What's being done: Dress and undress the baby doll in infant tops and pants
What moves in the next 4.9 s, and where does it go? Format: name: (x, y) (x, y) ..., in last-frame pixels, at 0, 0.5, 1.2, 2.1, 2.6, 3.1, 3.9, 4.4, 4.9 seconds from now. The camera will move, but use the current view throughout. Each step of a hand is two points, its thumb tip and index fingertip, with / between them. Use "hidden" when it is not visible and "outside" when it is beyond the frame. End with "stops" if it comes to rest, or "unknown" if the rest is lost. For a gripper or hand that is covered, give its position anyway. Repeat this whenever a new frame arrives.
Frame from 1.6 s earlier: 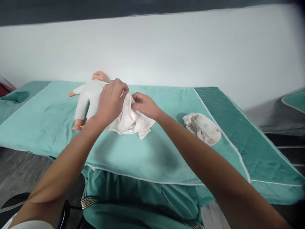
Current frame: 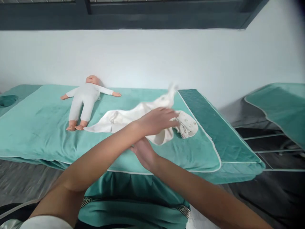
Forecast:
white printed infant top: (131, 118) (136, 128) (137, 104) (130, 122) (133, 109) (132, 112) (132, 110) (135, 111) (132, 111)
right hand: (128, 135)/(126, 132) (139, 119)/(137, 115) (169, 94)/(160, 91) (132, 112)/(137, 107) (137, 102)/(141, 92) (134, 104)/(135, 99) (145, 116)/(146, 117) (171, 107)/(173, 104) (155, 113)/(154, 110)

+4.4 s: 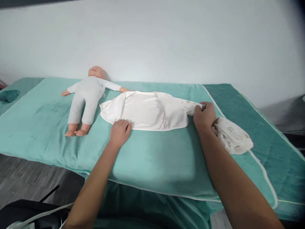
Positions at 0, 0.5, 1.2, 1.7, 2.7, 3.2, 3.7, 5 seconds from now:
baby doll with white cloth body: (89, 91) (89, 91) (89, 91) (89, 91) (89, 91) (89, 91) (96, 96) (142, 108)
white printed infant top: (145, 111) (142, 112) (140, 111) (141, 111) (141, 112) (140, 116) stops
left hand: (130, 124)/(129, 129) (117, 118)/(118, 112) (115, 116)/(116, 112) (113, 116)/(116, 113) (112, 116)/(115, 114) (94, 112)/(96, 105) unknown
right hand: (196, 109)/(197, 104) (174, 118)/(173, 113) (144, 110)/(152, 103) (150, 127)/(153, 117) (140, 108)/(143, 102) (131, 93)/(135, 91) (98, 76)/(106, 78) (128, 84)/(134, 83)

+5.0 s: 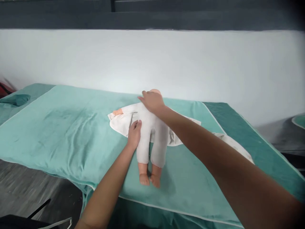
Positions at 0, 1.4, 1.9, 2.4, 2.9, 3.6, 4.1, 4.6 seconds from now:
baby doll with white cloth body: (152, 121) (161, 117) (161, 118) (153, 117) (150, 116) stops
white printed infant top: (133, 122) (143, 126) (139, 123) (171, 132) (168, 131) (147, 116) (148, 117) (165, 123)
left hand: (142, 120)/(143, 121) (135, 109)/(133, 111) (137, 111)/(138, 112) (137, 106)/(140, 107) (138, 104)/(140, 106) (146, 130)/(148, 132) (138, 130)/(139, 132) (160, 108)/(160, 104)
right hand: (139, 97)/(143, 96) (137, 110)/(137, 109) (177, 111)/(177, 112) (164, 115)/(166, 108) (160, 115)/(160, 108) (160, 115)/(161, 109) (171, 115)/(168, 114) (195, 112)/(195, 112)

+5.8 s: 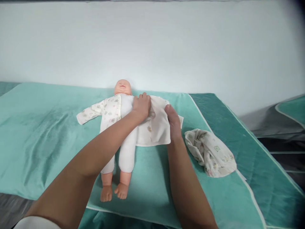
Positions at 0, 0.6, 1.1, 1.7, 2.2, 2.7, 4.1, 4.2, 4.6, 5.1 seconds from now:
baby doll with white cloth body: (122, 114) (121, 120) (121, 120) (121, 120) (121, 120) (124, 121) (121, 119) stops
white printed infant top: (141, 121) (125, 117) (126, 116) (119, 119) (120, 121) (121, 119) stops
left hand: (146, 106)/(147, 100) (142, 104)/(140, 96) (120, 97)/(124, 94) (103, 125)/(106, 120) (101, 120)/(102, 113) (94, 117)/(82, 110) (103, 119)/(107, 117) stops

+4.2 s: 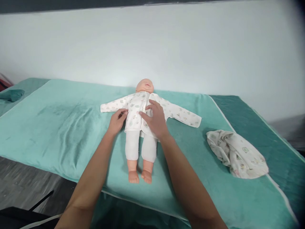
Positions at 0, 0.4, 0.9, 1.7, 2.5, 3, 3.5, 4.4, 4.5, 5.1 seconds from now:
white printed infant pants: (237, 153) (237, 153) (237, 153) (237, 153) (237, 153) (237, 153) (237, 153) (220, 143) (219, 142) (158, 153)
left hand: (127, 112)/(129, 111) (127, 113)/(128, 112) (127, 113)/(128, 112) (127, 112)/(128, 112) (130, 111)/(129, 108) (131, 110)/(131, 107) (127, 117)/(126, 115) (129, 134)/(137, 126) (133, 138)/(141, 131) (162, 144)/(153, 126)
right hand: (141, 112)/(145, 112) (146, 113)/(150, 117) (142, 125)/(149, 124) (165, 111)/(167, 116) (160, 112)/(165, 112) (164, 108)/(169, 107) (184, 114)/(192, 110) unknown

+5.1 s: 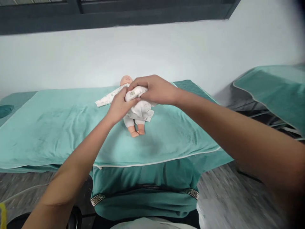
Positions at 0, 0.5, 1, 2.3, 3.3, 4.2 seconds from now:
white printed infant pants: (139, 105) (127, 84) (132, 106) (122, 118) (132, 125) (130, 128)
left hand: (140, 100)/(134, 94) (109, 60)/(109, 56) (127, 67)/(123, 70) (128, 94)/(127, 95) (132, 111)/(137, 108) (126, 112)/(129, 103)
right hand: (140, 95)/(133, 90) (138, 50)/(141, 60) (124, 59)/(134, 72) (121, 106)/(124, 108) (137, 82)/(132, 95) (136, 116)/(132, 118)

